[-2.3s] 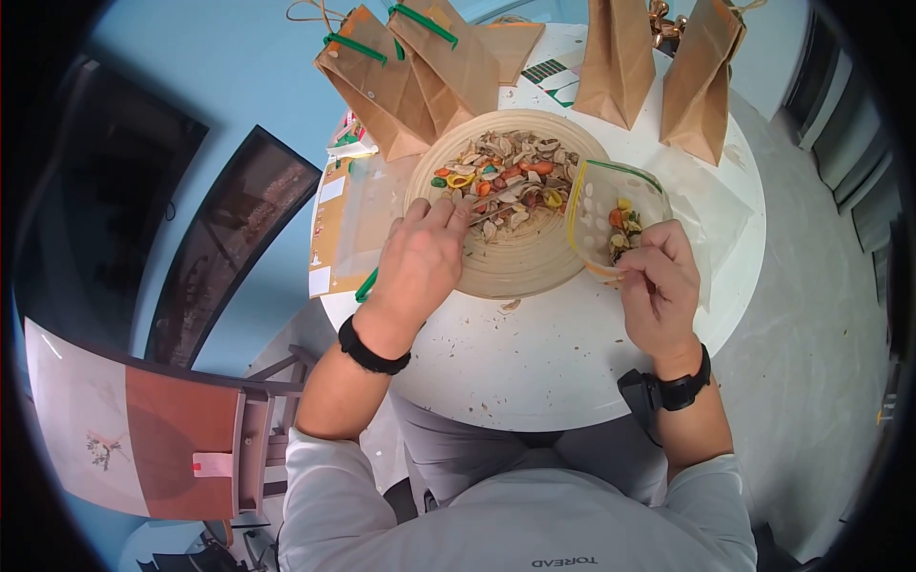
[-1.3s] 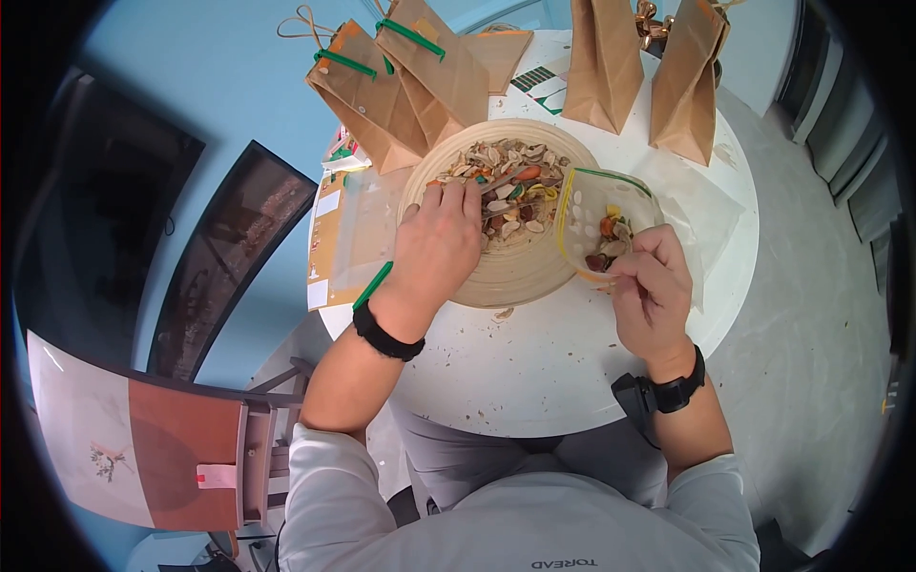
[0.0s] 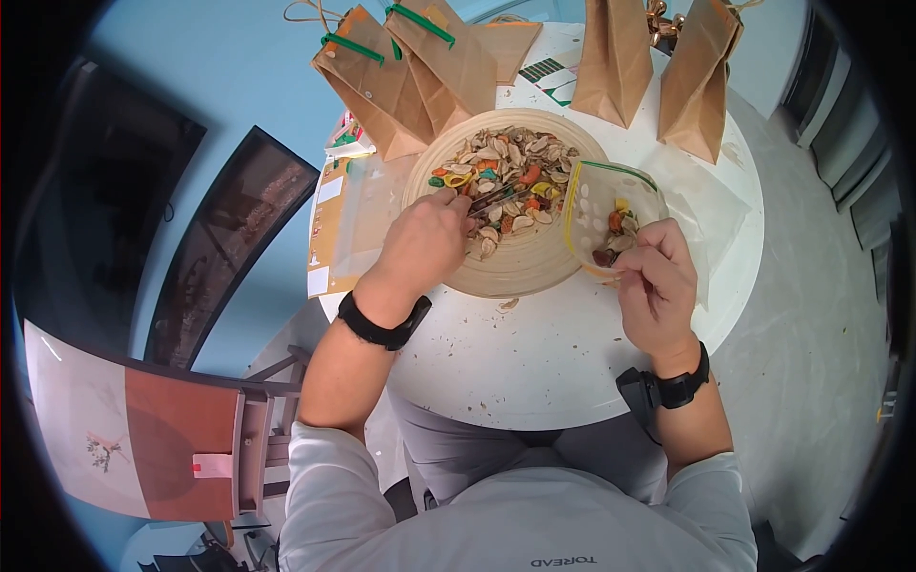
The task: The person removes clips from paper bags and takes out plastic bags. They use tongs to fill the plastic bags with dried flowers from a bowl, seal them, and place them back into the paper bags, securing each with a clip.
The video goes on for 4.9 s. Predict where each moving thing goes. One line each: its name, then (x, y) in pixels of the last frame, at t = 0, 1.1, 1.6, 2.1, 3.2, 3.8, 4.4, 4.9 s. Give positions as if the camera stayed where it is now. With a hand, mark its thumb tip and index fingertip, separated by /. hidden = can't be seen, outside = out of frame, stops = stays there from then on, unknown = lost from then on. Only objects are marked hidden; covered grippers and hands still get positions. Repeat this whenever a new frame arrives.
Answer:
metal tongs: (490, 199) (468, 237) (469, 201) (480, 235) (473, 192) (497, 243) (495, 195) (571, 224)
left hand: (468, 222)/(463, 210) (435, 272)/(439, 230) (442, 229)/(442, 203) (443, 251)/(445, 211) (439, 224)/(446, 194) (453, 271)/(469, 226) (464, 221)/(470, 192) (521, 249)/(545, 200)

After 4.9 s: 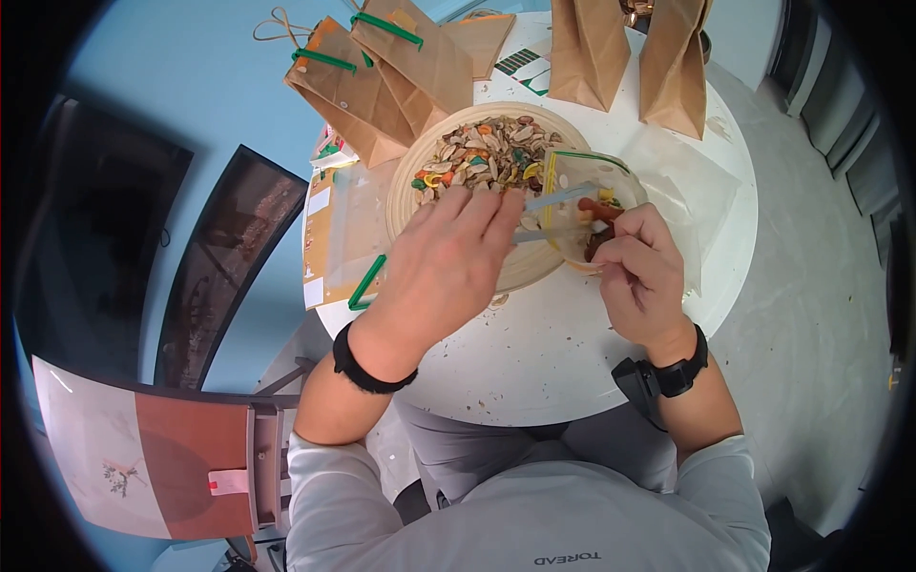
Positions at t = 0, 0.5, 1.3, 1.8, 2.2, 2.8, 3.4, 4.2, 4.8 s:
metal tongs: (548, 216) (455, 232) (453, 183) (546, 203) (444, 132) (389, 179) (457, 237) (453, 198) (545, 212)
left hand: (499, 246)/(517, 194) (425, 267)/(430, 224) (424, 218)/(428, 189) (508, 237)/(515, 185) (427, 150)/(421, 148) (378, 207)/(374, 200) (423, 265)/(424, 225) (427, 224)/(427, 196) (488, 245)/(512, 200)

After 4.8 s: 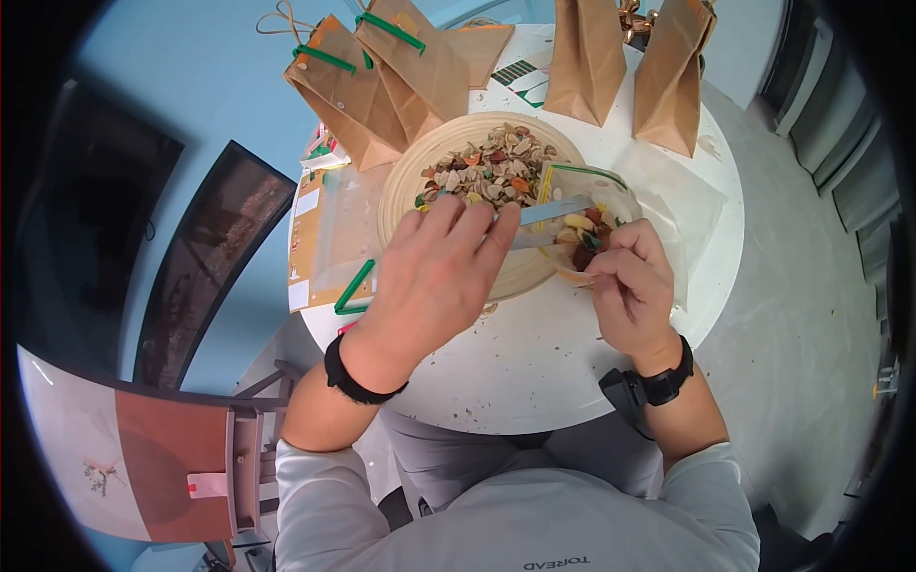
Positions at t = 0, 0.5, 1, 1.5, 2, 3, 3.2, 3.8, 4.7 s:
metal tongs: (542, 223) (553, 210) (481, 238) (478, 200) (472, 186) (449, 226) (463, 186) (462, 185) (435, 253)
left hand: (484, 254)/(511, 210) (489, 250)/(517, 201) (441, 277)/(452, 236) (443, 229)/(455, 199) (420, 227)/(439, 190) (417, 270)/(424, 228) (431, 224)/(440, 190) (416, 224)/(435, 187) (393, 301)/(403, 261)

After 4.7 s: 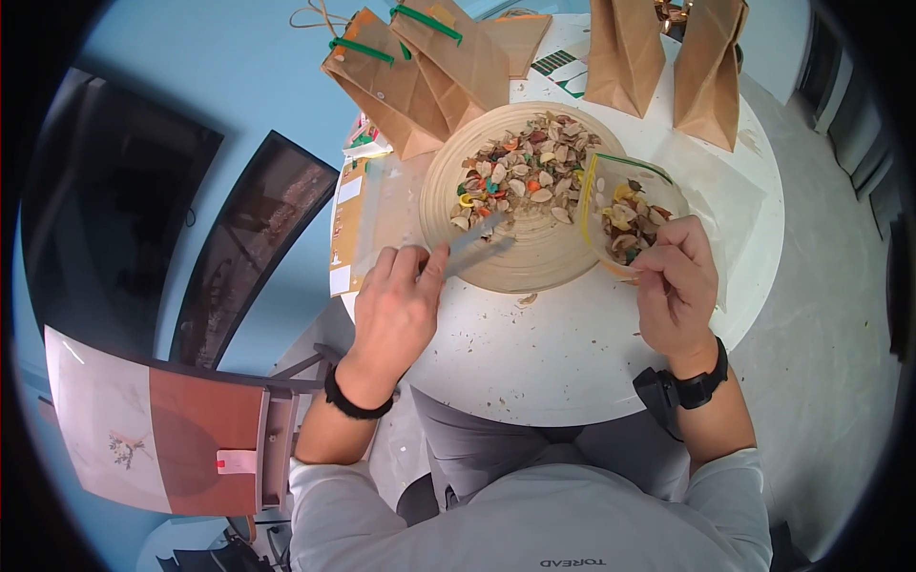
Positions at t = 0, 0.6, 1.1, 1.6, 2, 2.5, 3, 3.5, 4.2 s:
metal tongs: (475, 242) (484, 172) (504, 163) (539, 190) (534, 203) (524, 179) (510, 172) (509, 196) (502, 190)
left hand: (432, 288)/(443, 248) (453, 206)/(462, 180) (457, 209)/(476, 170) (472, 242)/(495, 185) (494, 240)/(507, 201) (484, 209)/(501, 180) (464, 215)/(477, 175) (486, 224)/(480, 189) (482, 217)/(476, 205)

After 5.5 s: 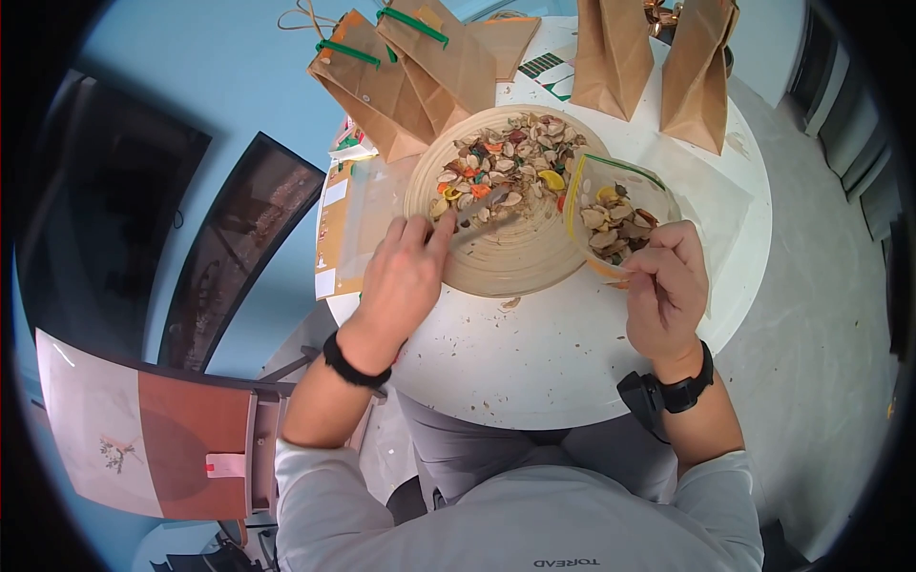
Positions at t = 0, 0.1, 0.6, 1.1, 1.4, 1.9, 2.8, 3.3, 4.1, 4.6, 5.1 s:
metal tongs: (478, 219) (476, 186) (479, 173) (531, 180) (604, 199) (531, 202) (472, 178) (540, 158) (497, 162) (465, 181) (495, 234)
clear zip bag of dried flowers: (620, 214) (619, 214) (618, 214) (619, 218) (624, 220) (633, 206) (628, 211) (644, 202) (636, 201) (632, 204) (629, 207)
left hand: (442, 258)/(452, 216) (448, 225)/(452, 188) (446, 204)/(455, 179) (464, 226)/(496, 182) (521, 228)/(567, 176) (490, 234)/(498, 193) (449, 206)/(452, 175) (510, 173)/(508, 161) (473, 182)/(467, 170) (441, 200)/(437, 195) (456, 269)/(467, 231)
right hand: (642, 270)/(629, 265) (641, 271)/(629, 265) (641, 275)/(627, 268) (635, 271)/(622, 266) (640, 270)/(627, 264) (655, 267)/(646, 261) (651, 268)/(640, 263) (661, 267)/(658, 263) (655, 268)/(651, 263) (650, 266)/(646, 264) (647, 268)/(644, 266)

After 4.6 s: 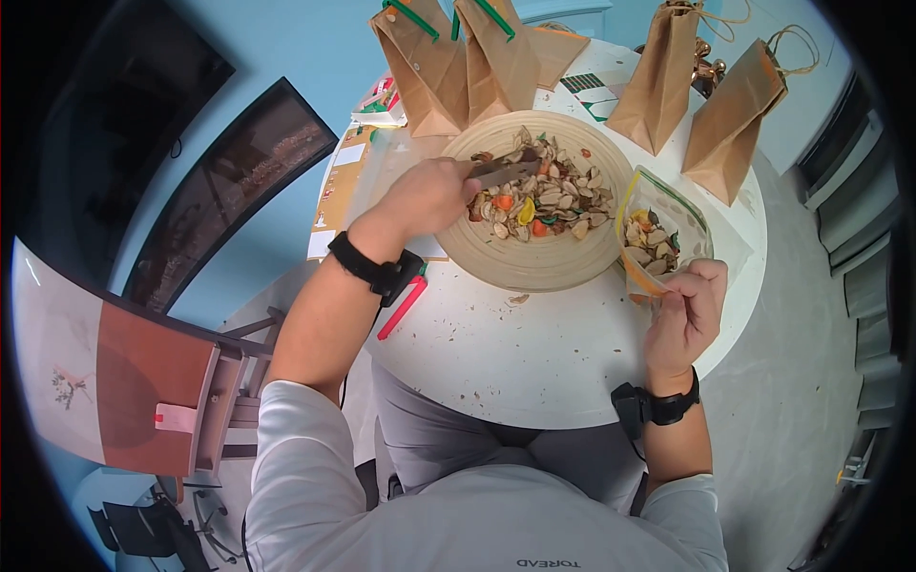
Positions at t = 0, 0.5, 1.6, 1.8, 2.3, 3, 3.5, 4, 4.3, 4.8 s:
metal tongs: (499, 172) (525, 228) (537, 190) (554, 191) (530, 233) (537, 209) (595, 219) (525, 246) (507, 205) (510, 196)
left hand: (473, 184)/(467, 178) (478, 254)/(499, 220) (492, 212)/(517, 185) (506, 213)/(533, 182) (515, 248)/(524, 210) (505, 227)/(510, 200) (553, 238)/(576, 201) (470, 275)/(496, 233) (484, 225)/(488, 195) (484, 223)/(489, 197)

